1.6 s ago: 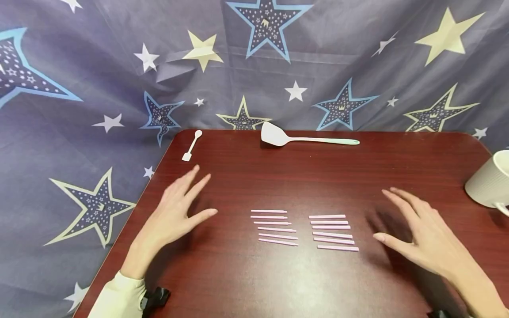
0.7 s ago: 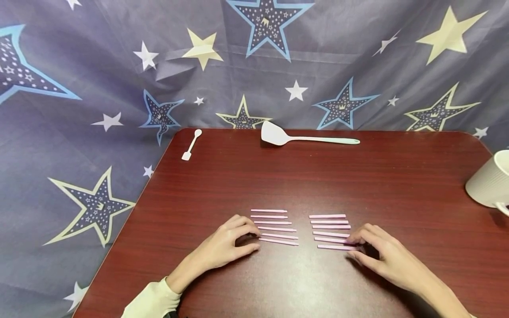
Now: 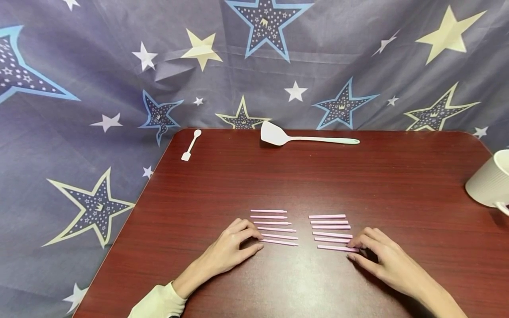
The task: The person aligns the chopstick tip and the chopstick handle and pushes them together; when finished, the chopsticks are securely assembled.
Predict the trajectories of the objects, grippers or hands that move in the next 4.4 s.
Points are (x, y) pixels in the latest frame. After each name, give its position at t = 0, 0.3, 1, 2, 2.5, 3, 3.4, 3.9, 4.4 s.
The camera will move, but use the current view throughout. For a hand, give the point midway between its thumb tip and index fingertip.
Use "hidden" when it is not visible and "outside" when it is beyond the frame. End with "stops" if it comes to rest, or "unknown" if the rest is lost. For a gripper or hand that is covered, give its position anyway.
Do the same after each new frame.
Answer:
pink chopstick tip: (278, 242) (278, 243) (278, 244) (282, 206) (287, 190) (287, 190) (287, 191) stops
pink chopstick handle: (337, 248) (337, 249) (336, 251) (333, 215) (336, 208) (336, 207) (336, 209) (336, 210) (333, 213)
left hand: (257, 243) (258, 242) (257, 240) (256, 205) (261, 185) stops
right hand: (343, 252) (339, 252) (340, 252) (340, 219) (345, 214) (347, 214) (345, 215) (344, 217) (339, 218)

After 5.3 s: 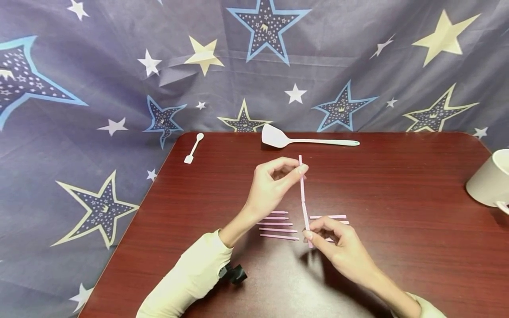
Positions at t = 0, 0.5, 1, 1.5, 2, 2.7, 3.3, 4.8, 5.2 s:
left hand: (299, 169) (298, 168) (299, 171) (298, 172) (299, 174) (300, 177) (299, 178) (298, 186) (296, 185)
right hand: (299, 233) (295, 231) (294, 231) (294, 230) (294, 230) (293, 231) (291, 232) (292, 225) (292, 224)

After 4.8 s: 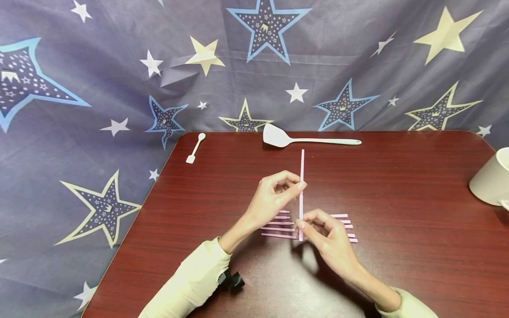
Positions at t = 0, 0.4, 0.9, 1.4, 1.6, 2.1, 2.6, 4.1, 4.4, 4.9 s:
pink chopstick tip: (302, 173) (301, 173) (295, 173) (289, 169) (288, 169) (284, 165) (280, 163) (275, 168) stops
pink chopstick handle: (301, 217) (301, 217) (297, 217) (293, 213) (293, 212) (286, 202) (282, 194) (276, 192) stops
left hand: (299, 185) (297, 184) (291, 160) (285, 153) (282, 153) (280, 149) (276, 148) (271, 157) stops
right hand: (293, 224) (293, 223) (289, 226) (287, 224) (286, 223) (282, 213) (278, 205) (273, 200) (272, 199) (277, 198)

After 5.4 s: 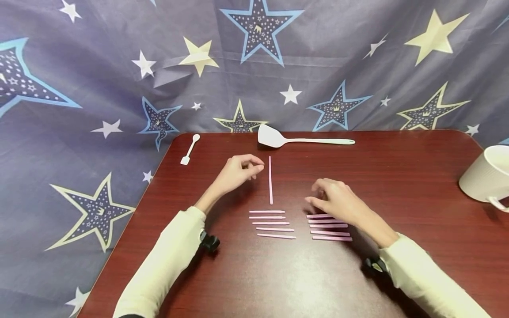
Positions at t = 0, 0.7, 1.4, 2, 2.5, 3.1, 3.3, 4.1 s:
left hand: (259, 167) (257, 219) (259, 236) (262, 239) (262, 239) (261, 238) (261, 238) (261, 232)
right hand: (305, 195) (338, 220) (340, 238) (340, 242) (339, 243) (337, 243) (337, 243) (334, 241)

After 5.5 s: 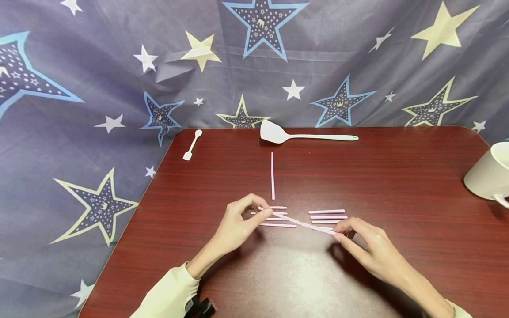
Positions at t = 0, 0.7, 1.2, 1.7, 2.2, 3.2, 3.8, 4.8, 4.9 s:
pink chopstick tip: (280, 216) (300, 190) (309, 187) (307, 185) (304, 183) (294, 176) (291, 173) (283, 158) (282, 158)
pink chopstick handle: (322, 230) (309, 233) (305, 233) (303, 232) (304, 230) (297, 221) (294, 213) (286, 191) (284, 191)
left hand: (265, 210) (295, 180) (306, 185) (304, 185) (301, 182) (291, 160) (286, 152) (277, 140) (275, 141)
right hand: (328, 235) (304, 243) (297, 242) (295, 240) (297, 237) (290, 236) (288, 231) (284, 198) (284, 197)

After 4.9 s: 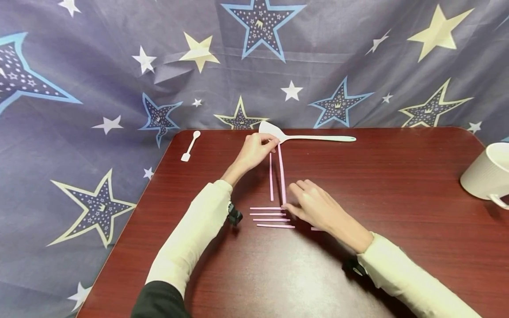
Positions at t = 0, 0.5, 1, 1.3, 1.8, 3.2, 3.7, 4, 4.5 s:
left hand: (274, 141) (272, 143) (271, 146) (271, 148) (267, 150) (267, 152) (264, 146) (264, 155) (259, 199)
right hand: (283, 198) (280, 198) (278, 196) (277, 197) (278, 195) (278, 194) (291, 193) (308, 196) (335, 210)

